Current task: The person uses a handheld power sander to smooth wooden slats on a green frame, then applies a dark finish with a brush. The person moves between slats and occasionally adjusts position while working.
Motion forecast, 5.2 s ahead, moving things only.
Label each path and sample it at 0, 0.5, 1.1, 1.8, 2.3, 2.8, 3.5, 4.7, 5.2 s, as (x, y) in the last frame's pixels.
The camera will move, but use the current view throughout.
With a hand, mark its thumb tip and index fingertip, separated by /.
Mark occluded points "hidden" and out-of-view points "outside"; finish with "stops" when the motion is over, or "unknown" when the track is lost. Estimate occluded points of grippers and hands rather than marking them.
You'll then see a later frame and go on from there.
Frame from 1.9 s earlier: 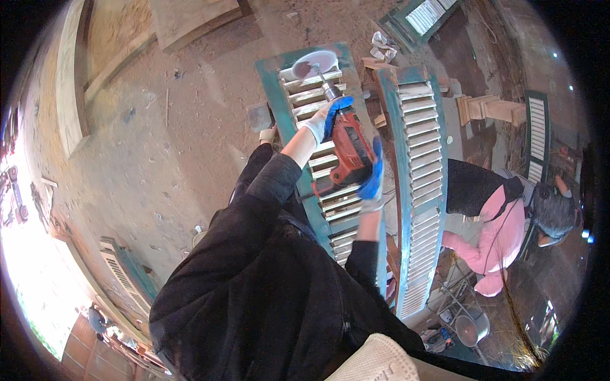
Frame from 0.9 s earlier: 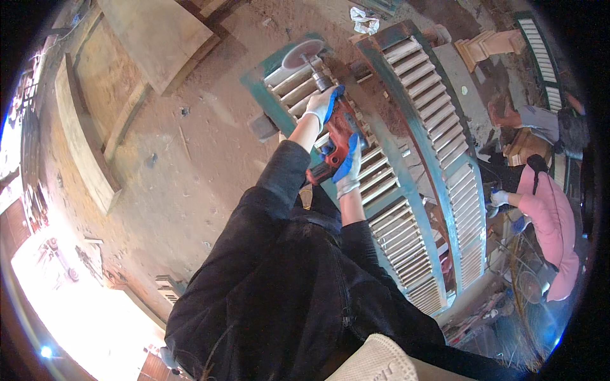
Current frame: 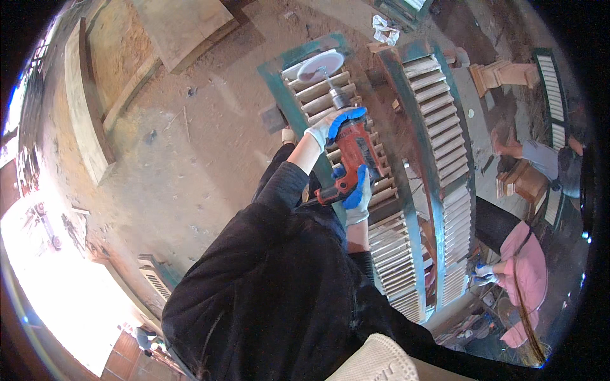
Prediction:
red power drill with sanding disc: (355, 148) (363, 146) (364, 180) (328, 214) (323, 197) (352, 220) (388, 216) (385, 234) (385, 234)
left hand: (360, 109)/(366, 110) (370, 106)/(373, 109) (380, 162)/(376, 154) (337, 52)/(344, 40) (299, 60)/(309, 48) (335, 114)/(343, 111) (367, 215)/(381, 208) (371, 250)/(380, 250) (375, 318)/(382, 322)
right hand: (363, 166)/(350, 159) (369, 166)/(361, 159) (392, 197)/(372, 177) (331, 232)/(326, 210) (325, 214)/(319, 195) (333, 213)/(355, 234) (359, 197)/(384, 213) (266, 284)/(266, 280) (324, 323)/(323, 318)

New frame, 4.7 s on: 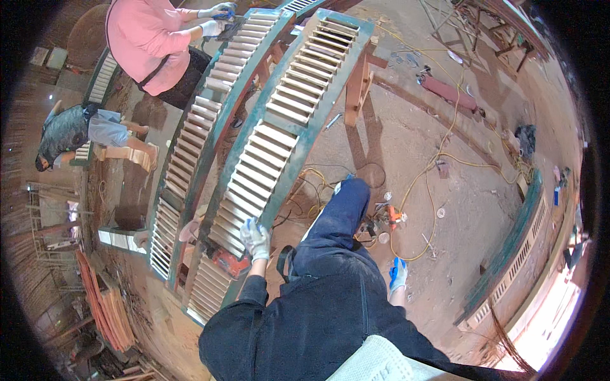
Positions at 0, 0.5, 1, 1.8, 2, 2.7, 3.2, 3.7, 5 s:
small cup of dark brown paste: hidden hidden hidden (236, 70) (236, 70) (236, 70) (236, 70) (243, 53) outside
left hand: (260, 227)/(254, 218) (355, 99)/(352, 82) (347, 72)/(334, 74) (340, 98)/(338, 113) (341, 103)/(344, 111) (275, 7)/(279, 10) (249, 74)/(254, 71) (249, 57)/(249, 55) outside
right hand: (396, 257)/(396, 256) (423, 145)/(419, 148) (446, 87)/(444, 93) outside/(377, 1) outside outside (276, 3)/(277, 5) (257, 10)/(257, 13) outside

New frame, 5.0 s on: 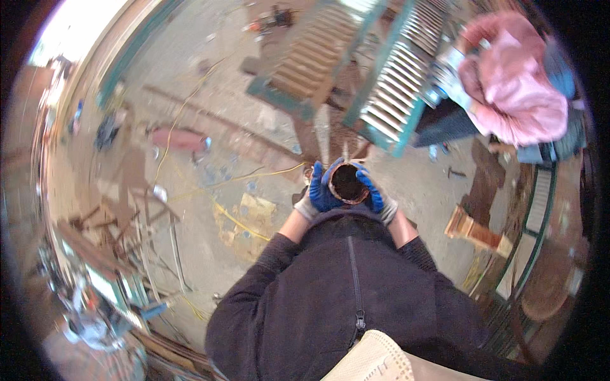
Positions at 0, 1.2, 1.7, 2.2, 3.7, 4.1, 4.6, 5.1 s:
small cup of dark brown paste: (348, 183) (140, 180) (143, 98) (183, 38) outside outside outside outside
left hand: (317, 166)/(344, 165) (149, 150)/(157, 142) (151, 94)/(161, 90) (180, 38)/(193, 36) outside outside outside outside
right hand: (354, 172)/(343, 166) (307, 126)/(307, 130) (289, 175)/(287, 172) (273, 128)/(282, 133) (278, 25)/(274, 32) outside outside outside

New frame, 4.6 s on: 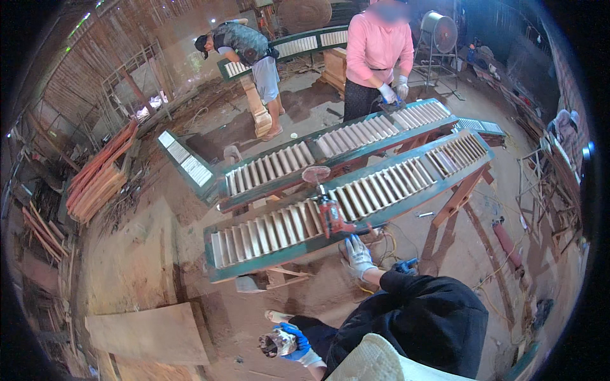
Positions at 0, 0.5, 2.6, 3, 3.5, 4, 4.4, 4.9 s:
small cup of dark brown paste: (277, 343) (199, 331) (173, 332) (179, 331) (188, 347) (187, 341) (157, 290) (176, 278)
narrow metal putty knife: (270, 346) (192, 330) (167, 331) (172, 332) (180, 347) hidden hidden hidden
left hand: (274, 346)/(274, 330) (188, 333)/(195, 318) (172, 328)/(175, 319) (177, 327)/(180, 320) (186, 341)/(190, 332) (195, 334)/(189, 327) (165, 287)/(163, 276) (174, 268)/(178, 265)
right hand: (340, 260)/(348, 238) (267, 269)/(283, 255) (216, 311)/(211, 300) (212, 304)/(206, 288) (203, 267)/(211, 250) (198, 260)/(205, 248) (211, 242)/(211, 230) (214, 291)/(221, 282)

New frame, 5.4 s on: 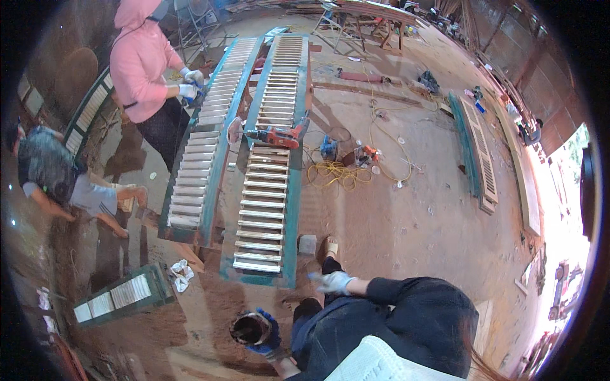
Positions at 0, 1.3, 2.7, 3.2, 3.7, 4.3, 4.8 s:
small cup of dark brown paste: (251, 329) (257, 298) (275, 288) (267, 304) (265, 307) (268, 306) (271, 296)
narrow metal putty knife: hidden (259, 298) (288, 264) hidden hidden hidden (280, 299)
left hand: (247, 324)/(244, 314) (225, 321)/(231, 287) (248, 300)/(247, 280) (233, 320)/(234, 288) (234, 324)/(234, 294) (236, 322)/(238, 295) (241, 312)/(240, 288)
right hand: (321, 287)/(317, 278) (271, 296)/(258, 286) (300, 255)/(290, 251) (282, 299)/(269, 298) (280, 306)/(272, 304) (284, 303)/(280, 301) (287, 292)/(279, 284)

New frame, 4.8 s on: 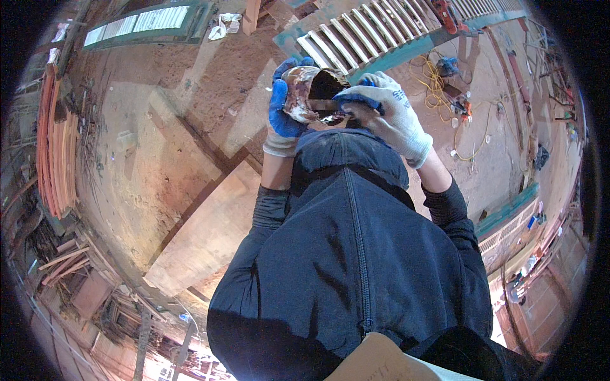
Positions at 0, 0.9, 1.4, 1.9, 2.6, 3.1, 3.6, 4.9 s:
small cup of dark brown paste: (315, 95) (275, 134) (263, 149) (262, 150) (261, 154) (260, 155) (257, 153) (255, 149)
narrow metal putty knife: (331, 105) (356, 109) (328, 96) (331, 102) (328, 98) (328, 101) (329, 93) (334, 91)
left hand: (269, 81)/(292, 59) (237, 131)/(259, 113) (229, 140)/(252, 123) (228, 143)/(251, 126) (229, 147)/(252, 128) (229, 147)/(252, 129) (227, 145)/(251, 127) (225, 141)/(249, 125)
right hand: (347, 106)/(347, 92) (368, 118)/(358, 110) (344, 110)/(331, 94) (344, 113)/(337, 104) (338, 109)/(337, 102) (340, 111)/(335, 103) (343, 106)/(333, 97) (346, 106)/(338, 98)

